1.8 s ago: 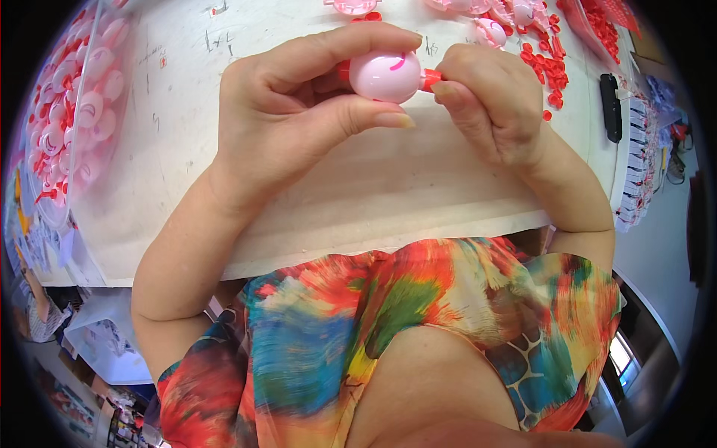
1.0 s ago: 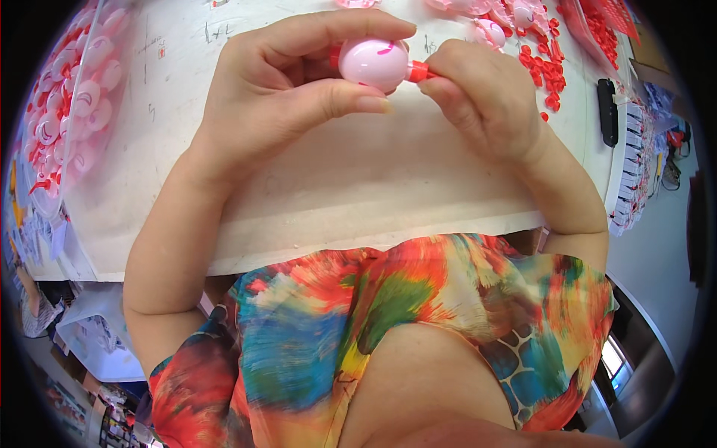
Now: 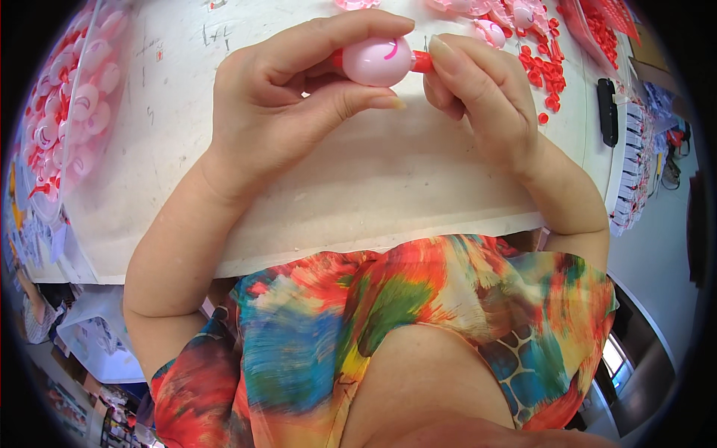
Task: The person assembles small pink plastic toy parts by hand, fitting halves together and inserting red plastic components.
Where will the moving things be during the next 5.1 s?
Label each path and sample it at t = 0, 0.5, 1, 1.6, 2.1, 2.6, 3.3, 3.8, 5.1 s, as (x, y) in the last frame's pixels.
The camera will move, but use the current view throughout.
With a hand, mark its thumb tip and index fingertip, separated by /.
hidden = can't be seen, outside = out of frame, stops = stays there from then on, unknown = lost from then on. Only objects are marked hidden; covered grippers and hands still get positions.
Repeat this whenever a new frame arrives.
pink toy ball with red cap: (376, 60) (376, 66) (376, 62) outside hidden hidden hidden hidden hidden
pink plastic shell half: hidden hidden hidden outside outside outside outside (383, 40) hidden
left hand: (377, 95)/(389, 23) (378, 93)/(389, 28) (392, 90)/(398, 29) unknown
right hand: (439, 59)/(439, 99) (433, 62)/(429, 89) (424, 54)/(412, 75) (432, 49)/(430, 73) (395, 78)/(404, 85) (380, 70)/(392, 70) (417, 8)/(392, 24) (410, 29)/(391, 52) unknown

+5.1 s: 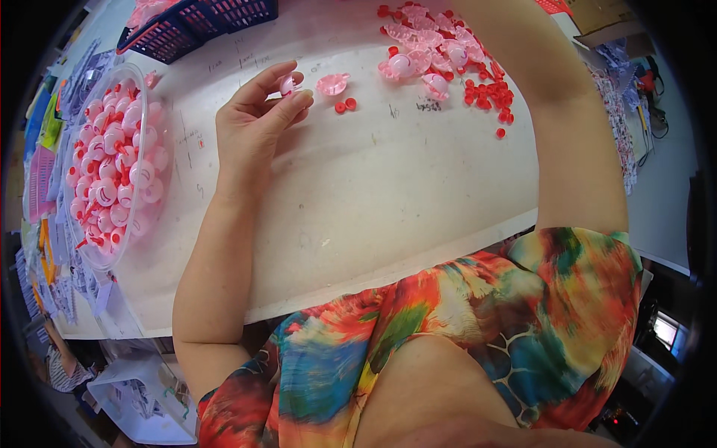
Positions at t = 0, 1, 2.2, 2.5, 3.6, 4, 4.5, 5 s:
pink plastic shell half: hidden (314, 102) (282, 75) (275, 72) (346, 123) (333, 109) (334, 108) (344, 116)
pink plastic shell half: (398, 66) (380, 64) (338, 111) (338, 107) (370, 111) (360, 94) (378, 103) (370, 115)
right hand: outside (396, 70)/(415, 62) (379, 83)/(372, 74) (356, 114)/(344, 102) (380, 99)/(365, 95) (371, 106)/(357, 93) (396, 93)/(373, 87) (387, 110)/(366, 106)

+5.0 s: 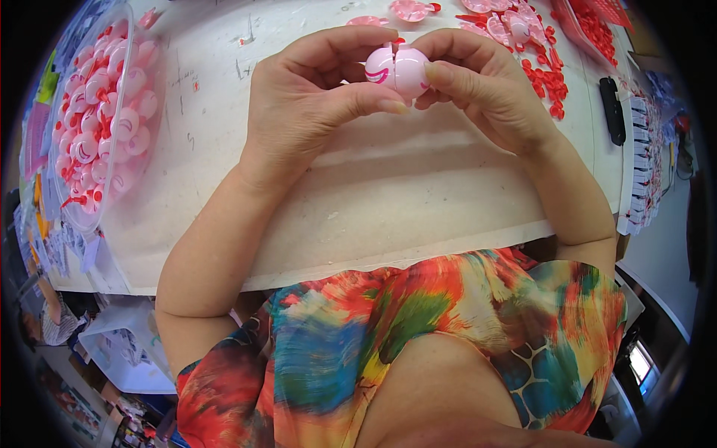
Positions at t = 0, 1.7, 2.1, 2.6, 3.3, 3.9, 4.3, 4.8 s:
pink plastic shell half: (380, 67) (346, 62) (357, 60) (367, 54) (385, 62) (389, 64) (393, 67) (394, 72)
pink plastic shell half: (519, 28) (519, 28) (518, 25) (459, 28) (415, 65) (423, 70) stops
left hand: (402, 98)/(388, 34) (361, 80)/(354, 35) (364, 74)/(357, 30) (378, 66)/(376, 26) (394, 81)/(394, 28) (398, 81)/(398, 36) (399, 86)/(401, 39) (396, 93)/(406, 45)
right hand: (436, 70)/(407, 60) (505, 14)/(494, 7) (512, 35)/(528, 24) (463, 61)/(467, 13) (421, 85)/(415, 35) (417, 90)/(428, 42) (420, 105)/(426, 46) (422, 108)/(426, 48)

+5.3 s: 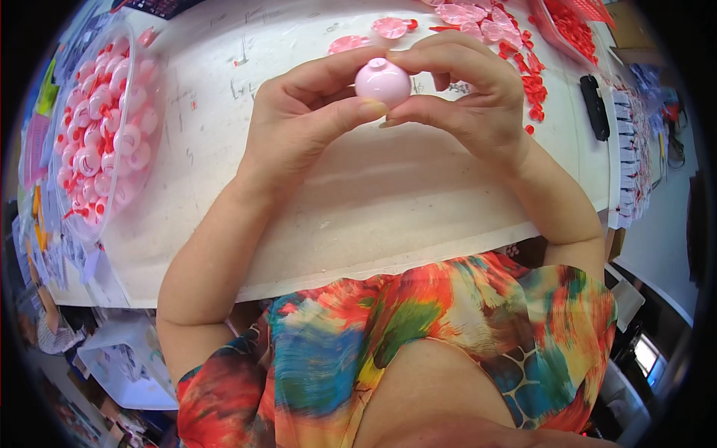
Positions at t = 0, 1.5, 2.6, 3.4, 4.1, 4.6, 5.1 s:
pink plastic shell half: (372, 84) (346, 77) (349, 72) (367, 102) (378, 113) (377, 108) (369, 96)
pink plastic shell half: (395, 84) (366, 82) (364, 76) (379, 110) (388, 122) (390, 114) (377, 99)
small red round cap: hidden hidden (414, 115) (393, 86) (401, 104) (391, 89) (395, 94)
left hand: (379, 106)/(378, 52) (348, 78)/(361, 50) (331, 66)/(351, 47) (372, 108)/(384, 74) (379, 113)/(392, 86) (370, 95)/(397, 82) (376, 121)/(372, 61)
right hand: (398, 115)/(400, 68) (438, 109)/(431, 105) (426, 118)/(419, 104) (405, 92)/(395, 69) (412, 113)/(402, 93) (416, 91)/(398, 80) (417, 71)/(382, 79)

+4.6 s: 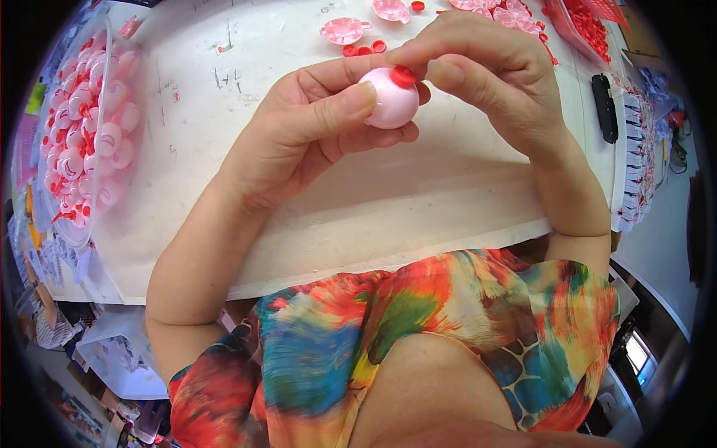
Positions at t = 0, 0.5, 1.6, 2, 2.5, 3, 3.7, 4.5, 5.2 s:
pink plastic shell half: (384, 97) (375, 83) (364, 84) (367, 70) (374, 90) (344, 65) (365, 78) (362, 81) (367, 88)
pink plastic shell half: (399, 105) (384, 88) (376, 92) (379, 67) (386, 95) (357, 67) (372, 65) (368, 68) (371, 74)
small red round cap: (402, 77) (406, 83) (370, 59) (348, 63) hidden hidden hidden hidden hidden
red pointed plastic stem: hidden hidden hidden hidden hidden hidden (450, 67) (423, 68) (419, 75)
left hand: (378, 84)/(407, 68) (382, 113)/(381, 43) (371, 86)/(372, 35) (360, 63)/(380, 35) (383, 108)/(382, 58) (330, 62)/(353, 36) (335, 53)/(374, 46) (376, 86)/(383, 49) (382, 101)/(394, 58)
right hand: (431, 82)/(410, 67) (434, 59)/(390, 64) (431, 82)/(403, 54) (415, 102)/(424, 65) (431, 110)/(440, 92) (548, 54)/(550, 50) (445, 75)/(439, 52) (447, 72)/(431, 52) (441, 81)/(427, 66)

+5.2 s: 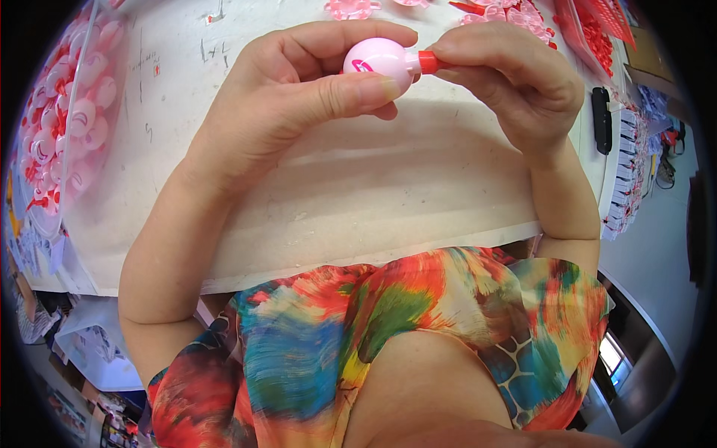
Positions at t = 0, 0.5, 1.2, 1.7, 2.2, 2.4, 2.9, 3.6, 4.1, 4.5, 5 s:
pink plastic shell half: (373, 68) (373, 69) (377, 71) (376, 73) (373, 73) (381, 81) (355, 44) hidden hidden hidden hidden
pink plastic shell half: (380, 54) (381, 56) (385, 59) (385, 60) (382, 60) (391, 69) (360, 30) hidden hidden hidden hidden
red pointed plastic stem: (432, 62) (436, 61) (424, 70) (426, 70) (422, 70) (422, 80) (411, 42) hidden hidden hidden hidden
pink plastic shell half: (352, 8) (352, 8) (352, 8) (352, 8) (352, 8) (352, 8) (352, 8) (352, 8) (352, 8) outside (383, 54)
left hand: (394, 84)/(404, 40) (392, 77)/(399, 43) (398, 74)/(403, 48) (393, 75)/(399, 57) (396, 81)/(399, 51) (396, 91)/(399, 59) (356, 66)/(368, 9) unknown
right hand: (454, 71)/(443, 53) (449, 66)/(437, 49) (443, 70)/(436, 75) (440, 64)/(449, 93) (440, 63)/(449, 93) (437, 75)/(435, 91) (429, 60)/(421, 58) (395, 113)/(396, 97) (377, 146)/(378, 137) (409, 49)/(391, 39) (408, 36)/(398, 41)

